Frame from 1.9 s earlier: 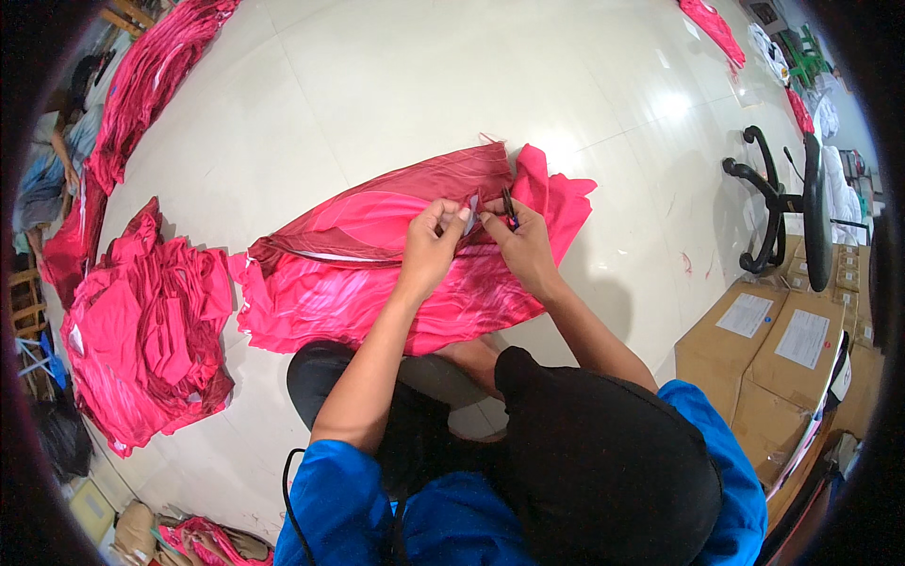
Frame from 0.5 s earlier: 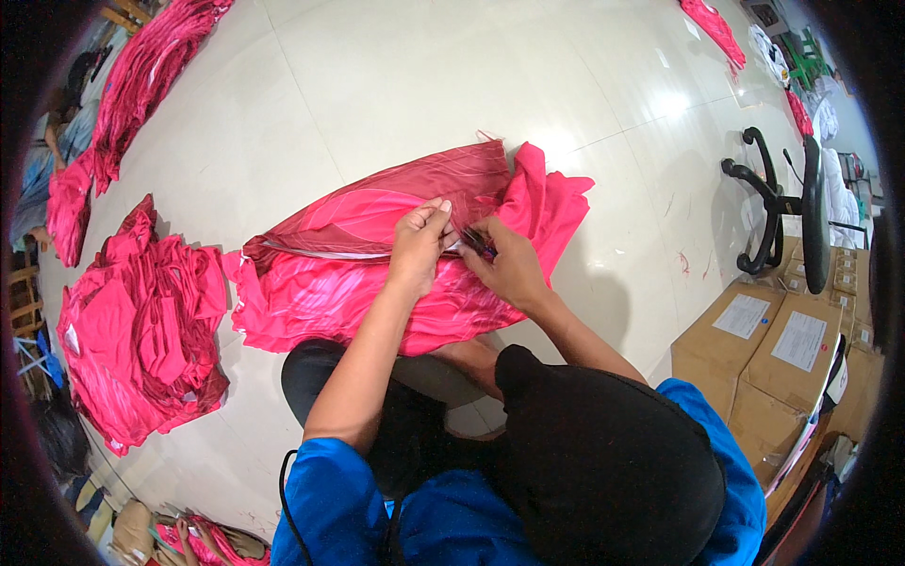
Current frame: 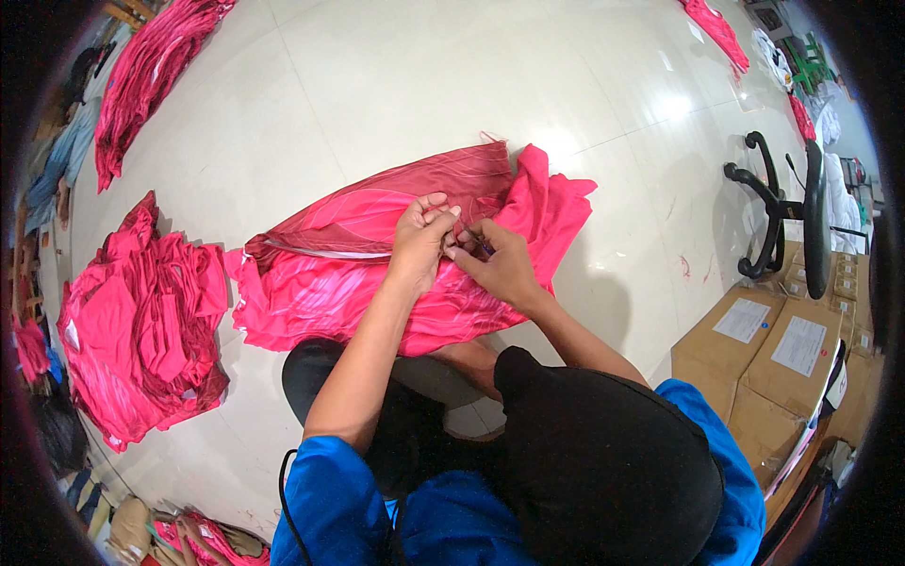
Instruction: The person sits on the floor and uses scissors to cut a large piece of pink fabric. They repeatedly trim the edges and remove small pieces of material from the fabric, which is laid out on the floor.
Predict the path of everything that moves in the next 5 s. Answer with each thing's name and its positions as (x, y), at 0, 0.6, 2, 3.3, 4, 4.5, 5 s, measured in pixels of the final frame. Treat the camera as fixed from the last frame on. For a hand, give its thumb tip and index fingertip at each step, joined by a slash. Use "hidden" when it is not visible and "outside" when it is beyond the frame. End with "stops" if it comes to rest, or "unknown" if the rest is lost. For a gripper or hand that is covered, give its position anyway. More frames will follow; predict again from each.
small black thread snips: (481, 245) (506, 191) (647, 235) (498, 225) (492, 202) (504, 180) (502, 200)
left hand: (455, 209)/(446, 199) (460, 212)/(453, 197) (460, 219)/(450, 195) (458, 210)/(453, 190) (455, 201)/(450, 191) (467, 215)/(470, 203) (451, 202)/(454, 203)
right hand: (458, 247)/(470, 234) (477, 196)/(480, 200) (638, 229)/(644, 220) (473, 222)/(477, 214) (474, 208)/(472, 210) (487, 183)/(494, 200) (507, 176)/(481, 204)

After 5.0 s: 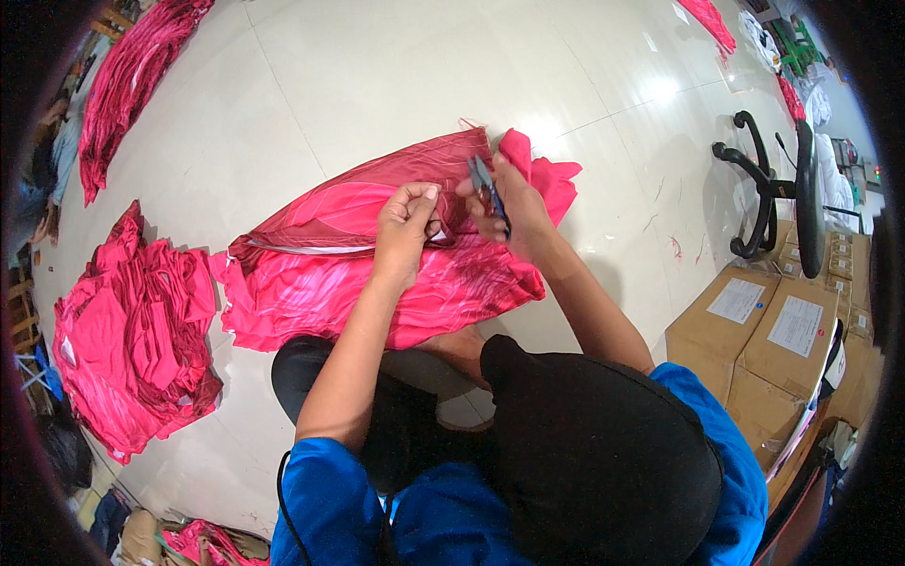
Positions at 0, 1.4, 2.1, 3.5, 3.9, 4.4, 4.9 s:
small black thread snips: (485, 185) (473, 220) (473, 219) (651, 194) (477, 185) (671, 201) (479, 204)
left hand: (433, 190)/(436, 191) (437, 194)/(442, 199) (439, 194)/(443, 200) (436, 198)/(449, 182) (409, 178)/(461, 176) (444, 198)/(443, 176) (441, 201)/(444, 179)
right hand: (489, 161)/(463, 191) (475, 200)/(463, 226) (473, 198)/(467, 223) (631, 181)/(627, 188) (450, 197)/(454, 199) (665, 193)/(673, 188) (468, 212)/(475, 194)

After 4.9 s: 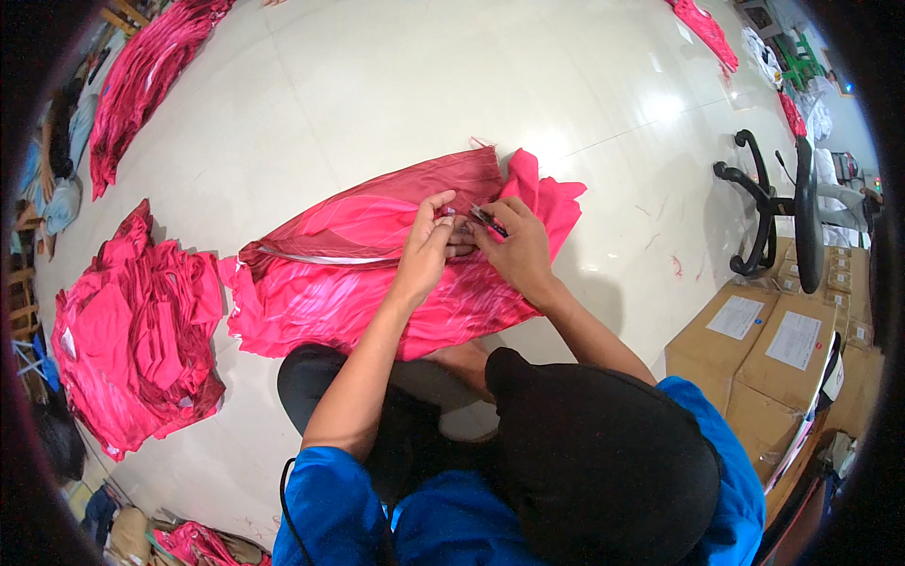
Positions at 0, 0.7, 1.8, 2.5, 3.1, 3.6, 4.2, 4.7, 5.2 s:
small black thread snips: (488, 221) (497, 211) (509, 197) (504, 201) (503, 201) (507, 190) (505, 207) stops
left hand: (451, 217)/(454, 195) (449, 206)/(450, 184) (468, 217)/(469, 219) (467, 216)/(466, 221) (471, 221)/(466, 228) (466, 212)/(471, 224) (474, 221)/(469, 216) (478, 222)/(478, 229) (474, 225)/(475, 236)
right hand: (477, 228)/(484, 211) (482, 217)/(481, 230) (488, 196)/(488, 210) (484, 198)/(482, 217) (480, 199)/(483, 215) (500, 194)/(494, 211) (490, 217)/(490, 229) stops

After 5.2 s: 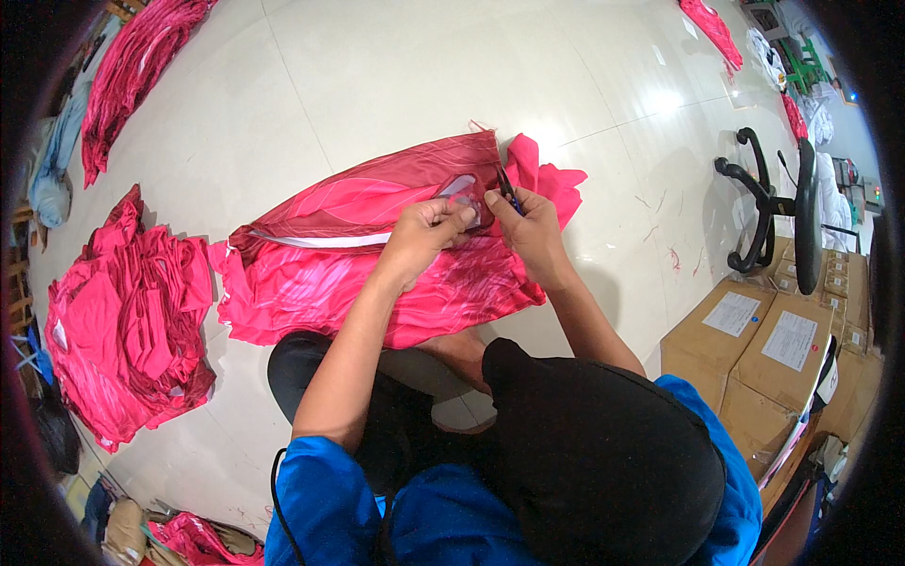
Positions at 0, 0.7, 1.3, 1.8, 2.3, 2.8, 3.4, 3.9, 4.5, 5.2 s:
small black thread snips: (509, 192) (518, 213) (494, 226) (492, 225) (491, 224) (492, 223) (526, 196) (509, 189) (509, 189) (490, 226)
left hand: (472, 211)/(473, 222) (459, 194)/(461, 205) (467, 201)/(468, 212) (469, 203)/(470, 212) (476, 209)/(473, 218) (479, 210)/(471, 222) (478, 212)/(469, 222) (463, 200)/(472, 200) (472, 200)/(476, 205) (465, 193)/(468, 207)
right hand: (491, 196)/(489, 210) (517, 196)/(496, 219) (499, 206)/(482, 237) (499, 206)/(487, 236) (497, 209)/(485, 238) (498, 208)/(488, 239) (500, 193)/(506, 204) (488, 190)/(489, 211) (488, 191)/(487, 210) (495, 206)/(481, 240)

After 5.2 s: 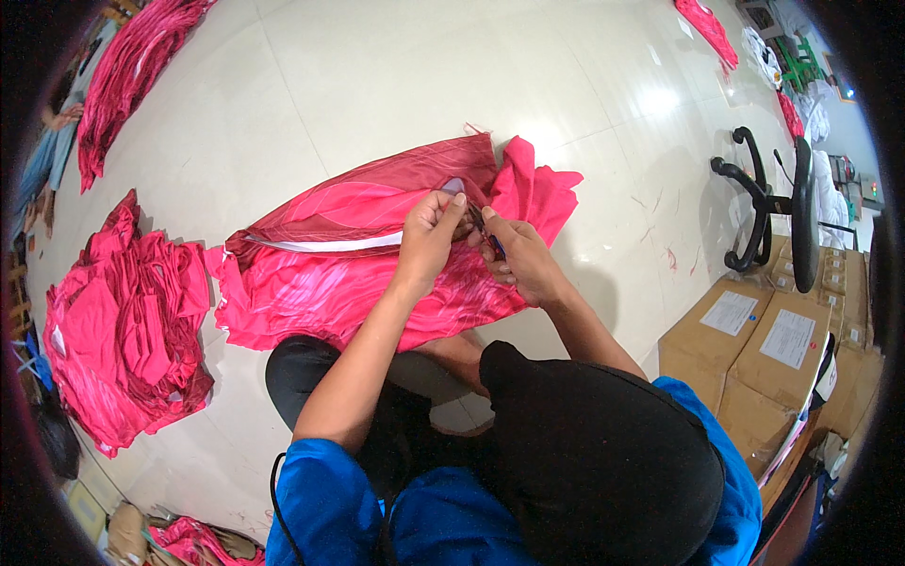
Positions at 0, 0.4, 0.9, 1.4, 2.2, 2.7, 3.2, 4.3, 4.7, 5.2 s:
small black thread snips: (485, 229) (484, 222) (512, 239) (592, 204) (511, 193) (515, 188) (511, 195) (491, 218) stops
left hand: (460, 196)/(464, 210) (465, 200)/(468, 212) (470, 210)/(489, 227) (447, 199)/(473, 216) (460, 198)/(456, 182) (453, 186)/(462, 200) (471, 204)/(476, 215) stops
right hand: (490, 209)/(477, 243) (486, 201)/(477, 234) (482, 239)/(485, 212) (571, 202)/(563, 200) (485, 200)/(482, 204) (496, 199)/(492, 196) (493, 202)/(493, 194) (491, 228)/(492, 205) stops

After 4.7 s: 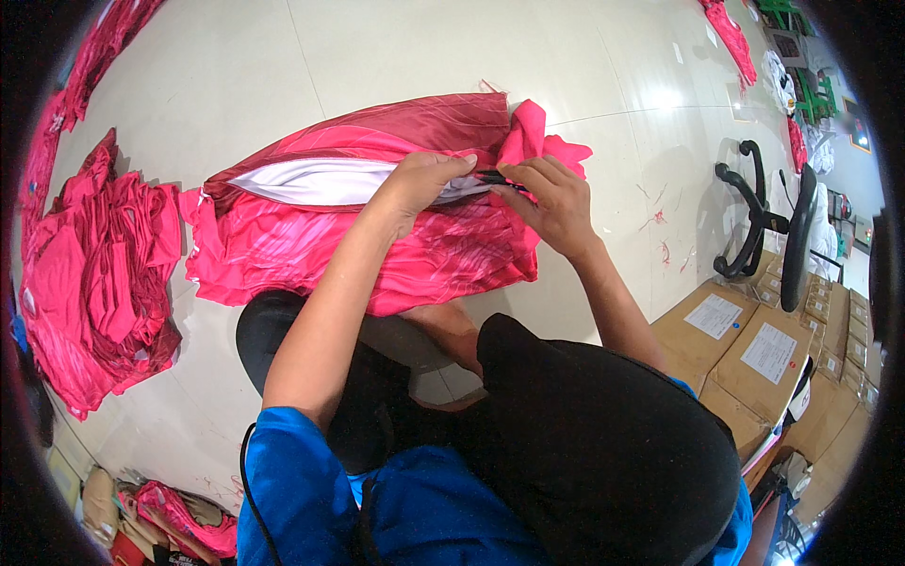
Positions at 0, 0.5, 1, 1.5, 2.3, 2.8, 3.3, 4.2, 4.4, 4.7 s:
small black thread snips: (498, 178) (499, 179) (496, 179) (540, 187) (647, 174) (498, 189) (488, 189) (543, 160) (584, 177) (582, 195)
pink and maroon garment with white inside: (361, 178) (361, 179) (359, 179) (359, 177) (356, 173) (364, 175) (360, 174) (344, 167) (384, 170) (394, 179)
left hand: (474, 157)/(476, 178) (474, 158)/(476, 180) (476, 158)/(477, 181) (475, 157)/(478, 180) (493, 176)/(489, 177) (462, 153)/(469, 155) (463, 153)/(470, 154) (438, 175)/(437, 148) (361, 189)/(363, 162) (206, 240)/(206, 225)
right hand: (499, 192)/(507, 169) (502, 191)/(507, 170) (500, 191)/(505, 171) (508, 192)/(523, 166) (620, 168)/(628, 161) (472, 186)/(491, 173) (471, 184)/(481, 170) (512, 169)/(516, 160) (561, 178)/(566, 176) (561, 193)/(568, 189)

